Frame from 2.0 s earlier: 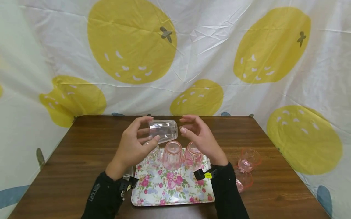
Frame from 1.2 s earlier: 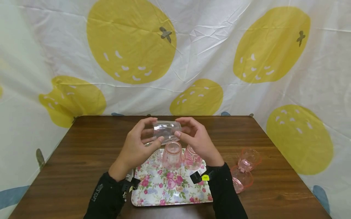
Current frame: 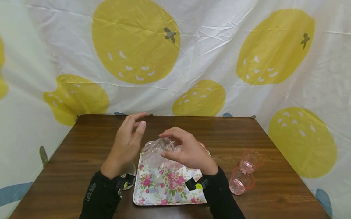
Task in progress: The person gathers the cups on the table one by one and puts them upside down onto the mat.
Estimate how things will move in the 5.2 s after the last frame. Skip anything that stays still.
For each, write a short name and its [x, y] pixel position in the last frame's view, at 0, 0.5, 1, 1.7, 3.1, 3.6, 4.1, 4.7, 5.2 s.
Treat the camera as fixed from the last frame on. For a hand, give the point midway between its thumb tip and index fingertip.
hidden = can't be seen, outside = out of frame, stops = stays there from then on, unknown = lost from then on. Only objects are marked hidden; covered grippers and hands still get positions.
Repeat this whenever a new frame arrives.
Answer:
clear plastic cup: [157, 151] [155, 160] [148, 172] [146, 174] hidden hidden [146, 177] stops
clear plastic cup: [127, 175] [127, 175] [127, 175] [127, 175] [123, 179] [125, 179] [136, 156] [161, 134] [166, 135]
left hand: [146, 118] [141, 117] [140, 117] [139, 117] [120, 113] [116, 112] [119, 113] [145, 123] [156, 130]
right hand: [159, 143] [150, 157] [144, 165] [142, 168] [120, 171] [122, 170] [135, 152] [165, 132] [170, 133]

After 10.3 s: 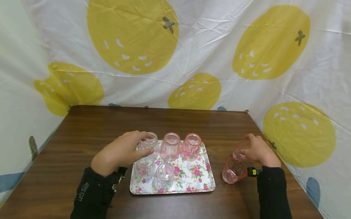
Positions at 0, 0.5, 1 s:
pink plastic cup: [242, 150] [237, 135] [215, 128]
left hand: [153, 142] [153, 142] [158, 130]
right hand: [234, 142] [233, 130] [219, 126]

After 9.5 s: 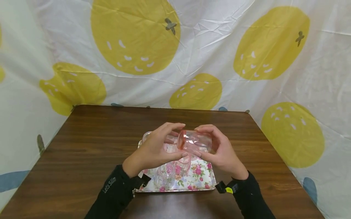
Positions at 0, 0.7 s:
right hand: [192, 139] [204, 130]

